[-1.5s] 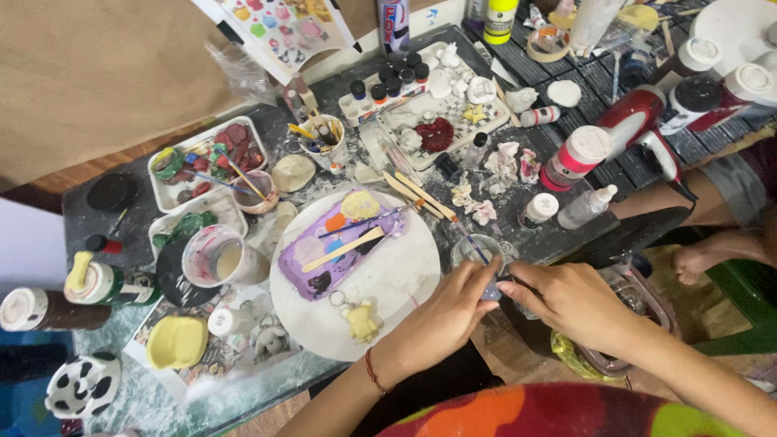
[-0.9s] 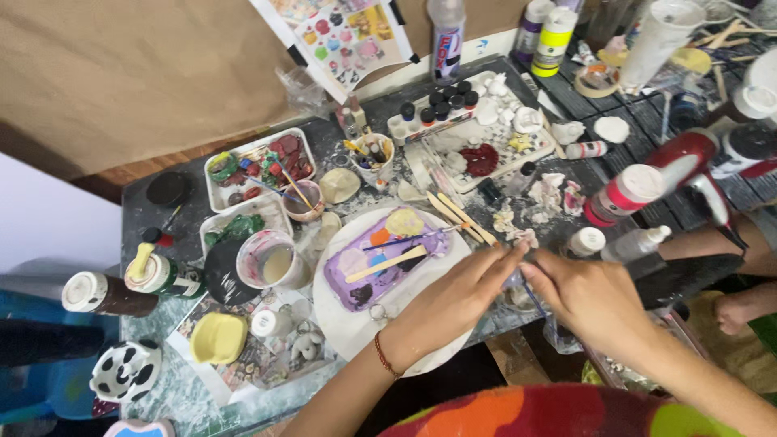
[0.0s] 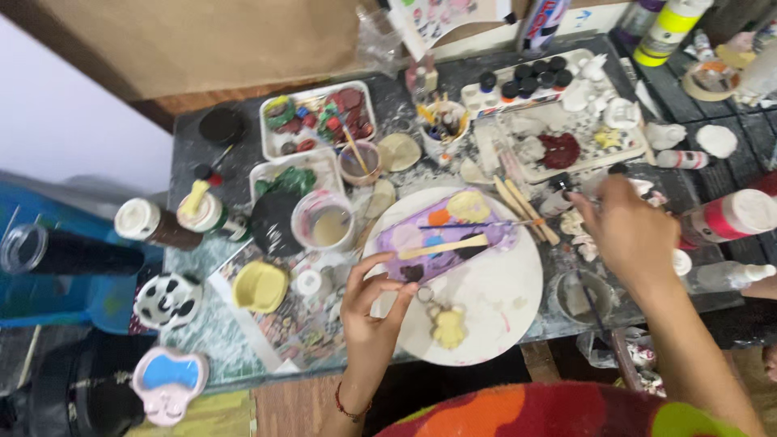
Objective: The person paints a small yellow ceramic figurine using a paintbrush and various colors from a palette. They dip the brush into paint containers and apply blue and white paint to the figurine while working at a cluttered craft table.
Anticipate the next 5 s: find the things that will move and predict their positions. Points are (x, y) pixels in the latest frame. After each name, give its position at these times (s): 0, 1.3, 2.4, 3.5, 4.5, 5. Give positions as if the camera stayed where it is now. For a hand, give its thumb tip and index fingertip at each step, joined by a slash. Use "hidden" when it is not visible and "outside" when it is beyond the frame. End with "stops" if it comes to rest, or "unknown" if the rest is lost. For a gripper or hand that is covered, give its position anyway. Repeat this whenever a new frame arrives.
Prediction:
small blue paint jar: (488, 86) (488, 86) (488, 86) (485, 70) (487, 365) (443, 375)
black paint jar cap: (488, 78) (488, 78) (488, 78) (485, 62) (509, 363) (464, 367)
left hand: (414, 289)/(402, 289) (360, 304)/(350, 303) (349, 288)/(343, 291) (472, 125)/(502, 98) (502, 396)/(499, 353) (452, 404)/(450, 402)
right hand: (573, 199)/(602, 198) (401, 293)/(404, 281) (464, 246)/(466, 247) (489, 68)/(492, 47) (498, 394)/(485, 349) (475, 404)/(456, 394)

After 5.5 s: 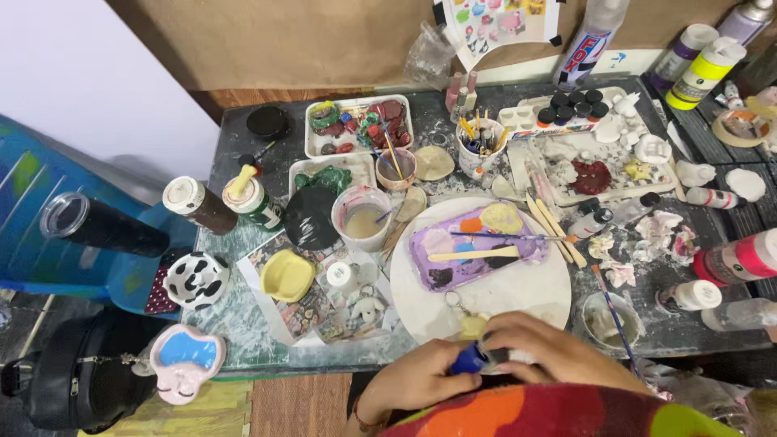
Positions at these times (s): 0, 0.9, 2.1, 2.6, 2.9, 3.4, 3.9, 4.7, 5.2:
small blue paint jar: (469, 359) (404, 282) (584, 353) (598, 369) (590, 365) (464, 345) (395, 316) (378, 308) (363, 275)
black paint jar cap: (495, 352) (500, 296) stops
wooden craft stick: (474, 254) (454, 250) (668, 324) (641, 321) (645, 316) (643, 323) stops
dark blue paintbrush: (387, 214) (387, 214) hidden hidden hidden hidden hidden (386, 184) (371, 222)
left hand: (476, 386)/(478, 369) (424, 281)/(421, 279) (594, 367)/(596, 344) (615, 373)/(619, 347) (618, 376)/(622, 341) (502, 347)/(500, 340) (413, 322)/(405, 310) (382, 316)/(374, 306) (364, 287)/(353, 269)
right hand: (503, 367)/(493, 336) (465, 255)/(460, 237) (678, 323)/(685, 321) (682, 344)/(704, 326) (696, 347)/(734, 335) (646, 348)/(667, 346) (516, 281)/(521, 274) (412, 164)/(407, 163) (398, 143)/(396, 135)

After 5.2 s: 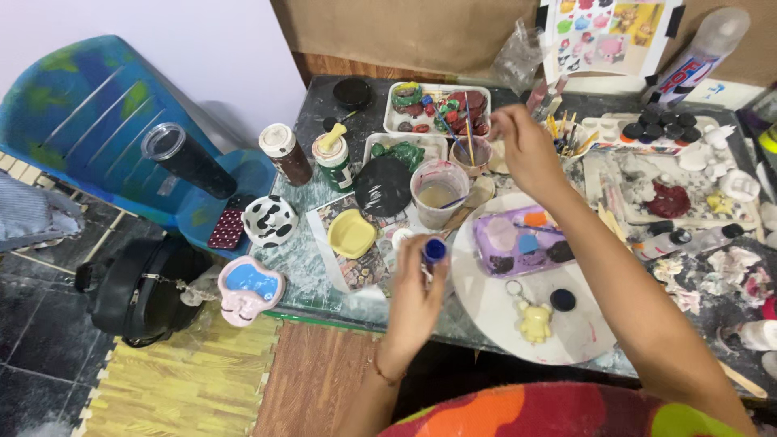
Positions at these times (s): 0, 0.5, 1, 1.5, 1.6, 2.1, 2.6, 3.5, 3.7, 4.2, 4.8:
small blue paint jar: (433, 251) (403, 224) (437, 249) (439, 281) (440, 290) (405, 300) (400, 296) (407, 294) stops
thin light-blue paintbrush: hidden (465, 120) (569, 80) (601, 157) (598, 213) (541, 318) (568, 322) outside outside outside outside
crumpled white tissue: (686, 299) (686, 299) (686, 299) (686, 299) (686, 299) (686, 299) (686, 299) (696, 298) (713, 311) (766, 347) outside
left hand: (444, 259)/(437, 239) (416, 228)/(407, 208) (448, 254)/(431, 236) (442, 286)/(429, 265) (441, 295)/(432, 273) (409, 305)/(396, 286) (408, 295)/(404, 265) (717, 303)/(726, 295) (699, 301)/(700, 302) outside outside
right hand: (498, 130)/(495, 122) (448, 124)/(457, 122) (565, 77)/(553, 88) (604, 152)/(600, 163) (605, 215)/(605, 214) (547, 321)/(554, 317) (581, 325)/(582, 329) outside outside outside outside

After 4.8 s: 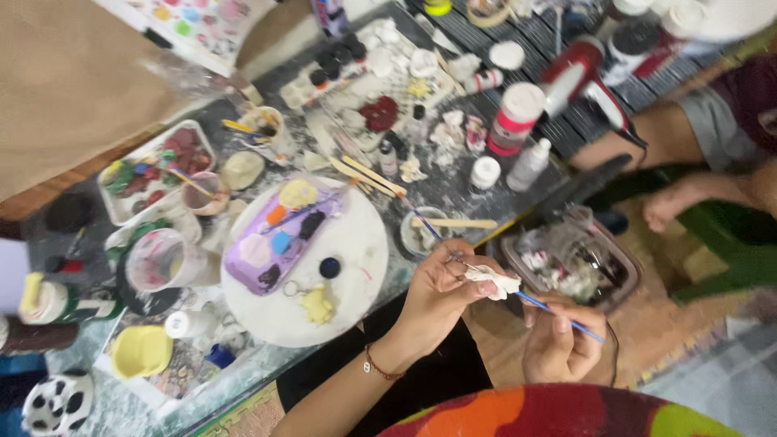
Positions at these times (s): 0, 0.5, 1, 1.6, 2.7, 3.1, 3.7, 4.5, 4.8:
small blue paint jar: (220, 356) (220, 356) (220, 356) (220, 356) (220, 356) (220, 356) (220, 361) (308, 376) (310, 377)
thin light-blue paintbrush: (538, 303) (619, 345) (608, 343) (616, 296) (477, 310) (421, 320) (383, 330) (410, 367) (403, 374)
crumpled white tissue: (492, 282) (514, 298) (494, 293) hidden (471, 189) stops
left hand: (486, 286)/(477, 254) (514, 307)/(503, 261) (499, 288)/(478, 264) (468, 206)/(461, 169) (361, 352)/(353, 347) (219, 368)/(171, 364) (224, 372)/(204, 365) (301, 385)/(273, 381) (303, 385)/(275, 381)
right hand: (564, 321)/(562, 309) (661, 365)/(643, 364) (649, 360)/(631, 359) (649, 311)/(631, 307) (512, 301)/(492, 306) (447, 316)/(443, 319) (393, 335)/(390, 327) (429, 388)/(420, 361) (414, 394)/(414, 370)

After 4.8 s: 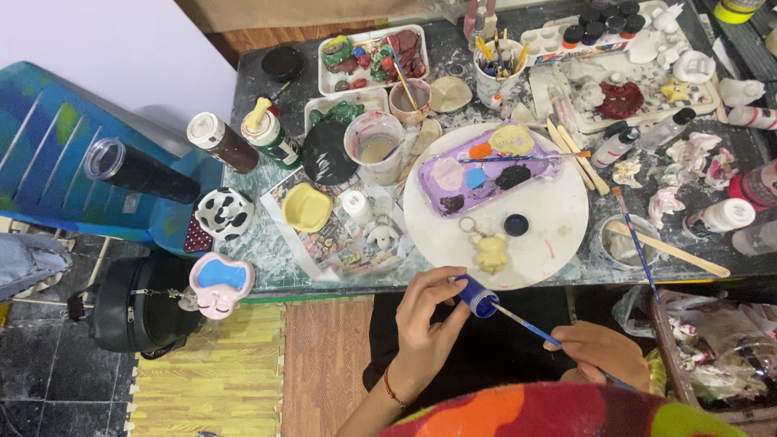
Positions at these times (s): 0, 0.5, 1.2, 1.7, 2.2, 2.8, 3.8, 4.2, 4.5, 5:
small blue paint jar: (478, 297) (474, 296) (459, 272) (446, 221) (434, 225) (426, 226) (408, 244) (411, 226) (422, 225) (424, 226)
thin light-blue paintbrush: (557, 344) (577, 334) (618, 297) (556, 188) (548, 184) (550, 176) (563, 201) (551, 187) (555, 181) (557, 177)
left hand: (472, 301)/(461, 284) (468, 298)/(455, 284) (468, 281)/(451, 259) (450, 221)/(441, 198) (445, 217)/(433, 198) (439, 216)/(424, 199) (423, 234)/(402, 218) (424, 217)/(405, 202) (432, 220)/(412, 201) (431, 221)/(412, 202)
right hand: (561, 367)/(575, 346) (586, 340)/(582, 322) (643, 300)/(620, 305) (570, 185)/(574, 191) (565, 177)/(564, 186) (566, 168)/(566, 175) (586, 195)/(581, 202) (562, 179)/(560, 188) (570, 172)/(573, 180) (564, 172)/(571, 179)

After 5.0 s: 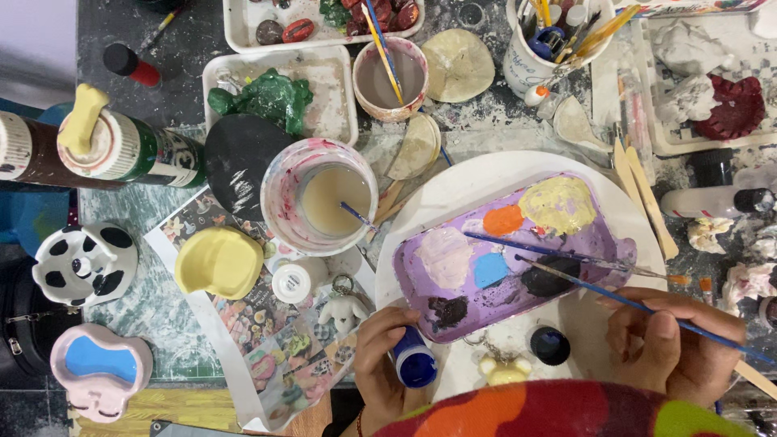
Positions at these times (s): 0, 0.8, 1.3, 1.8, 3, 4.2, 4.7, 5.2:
small blue paint jar: (414, 359) (415, 360) (411, 369) (414, 375) (422, 423) outside outside outside
black paint jar cap: (549, 346) (549, 346) (549, 346) (549, 346) (549, 346) outside outside (433, 421)
thin light-blue paintbrush: (646, 310) (675, 357) hidden hidden outside outside outside outside
blue paintbrush with orange bristles: (578, 257) (578, 257) (563, 264) (520, 241) (359, 249) stops
purple paint palette tray: (505, 255) (499, 274) stops
left hand: (426, 356)/(398, 330) (418, 353)/(397, 334) (418, 367)/(390, 347) (418, 380)/(392, 358) (425, 433)/(411, 405) outside outside outside
right hand: (668, 318)/(670, 317) (706, 375)/(699, 333) (550, 297)/(556, 269) (427, 317)/(436, 281) (582, 429)/(591, 382) outside outside outside

